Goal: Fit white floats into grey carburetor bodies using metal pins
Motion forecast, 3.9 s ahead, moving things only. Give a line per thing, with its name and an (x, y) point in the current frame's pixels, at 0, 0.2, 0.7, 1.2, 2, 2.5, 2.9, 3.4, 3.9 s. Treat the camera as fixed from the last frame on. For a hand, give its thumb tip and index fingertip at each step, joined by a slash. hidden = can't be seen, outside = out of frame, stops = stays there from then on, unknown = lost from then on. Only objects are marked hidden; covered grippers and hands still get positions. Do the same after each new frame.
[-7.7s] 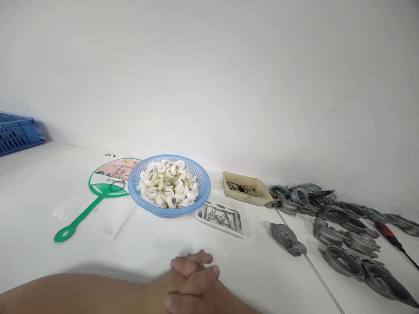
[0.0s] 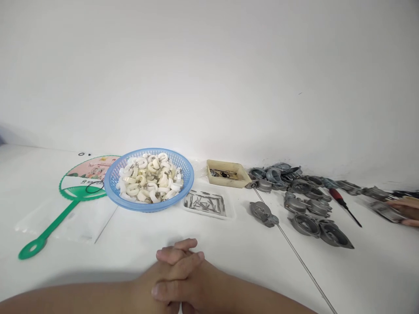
right hand: (174, 304)/(155, 293) (179, 299)/(154, 293) (181, 299)/(154, 294) (185, 286)/(169, 267) (200, 181)/(198, 182) (202, 182)/(200, 181) stops

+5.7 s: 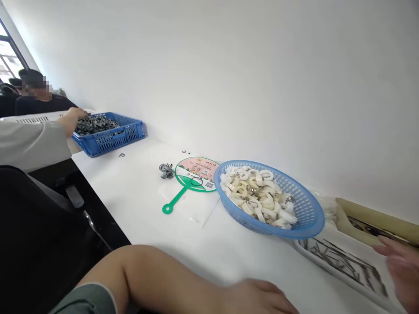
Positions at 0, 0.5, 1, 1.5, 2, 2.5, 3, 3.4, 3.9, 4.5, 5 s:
grey carburetor body: (166, 171) (171, 168) (161, 173) (280, 293) (283, 292) (290, 302) (303, 308) (289, 288) (293, 301) (286, 297) (290, 294)

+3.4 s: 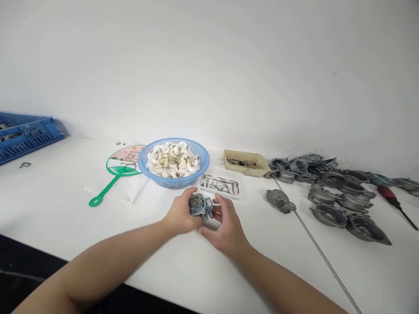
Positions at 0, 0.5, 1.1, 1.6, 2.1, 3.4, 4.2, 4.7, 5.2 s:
left hand: (201, 218)/(197, 190) (194, 222)/(205, 195) (175, 176)/(172, 162) (182, 151)/(184, 146) (180, 153)/(178, 151) (198, 217)/(204, 199) (202, 218)/(203, 197) (197, 216)/(201, 197) (198, 216)/(199, 194)
right hand: (202, 224)/(213, 195) (199, 226)/(203, 197) (204, 223)/(205, 197) (208, 222)/(207, 197) (208, 221)/(207, 197) (199, 224)/(201, 197) stops

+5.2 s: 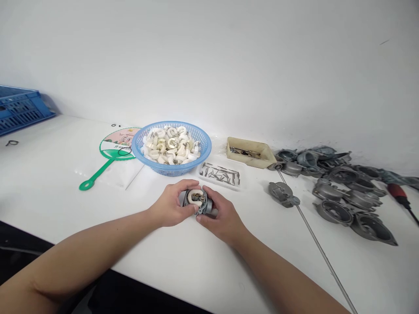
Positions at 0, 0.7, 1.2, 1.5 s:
right hand: (199, 216)/(201, 186) (199, 218)/(205, 186) (227, 172)/(229, 165) (219, 175)/(216, 171)

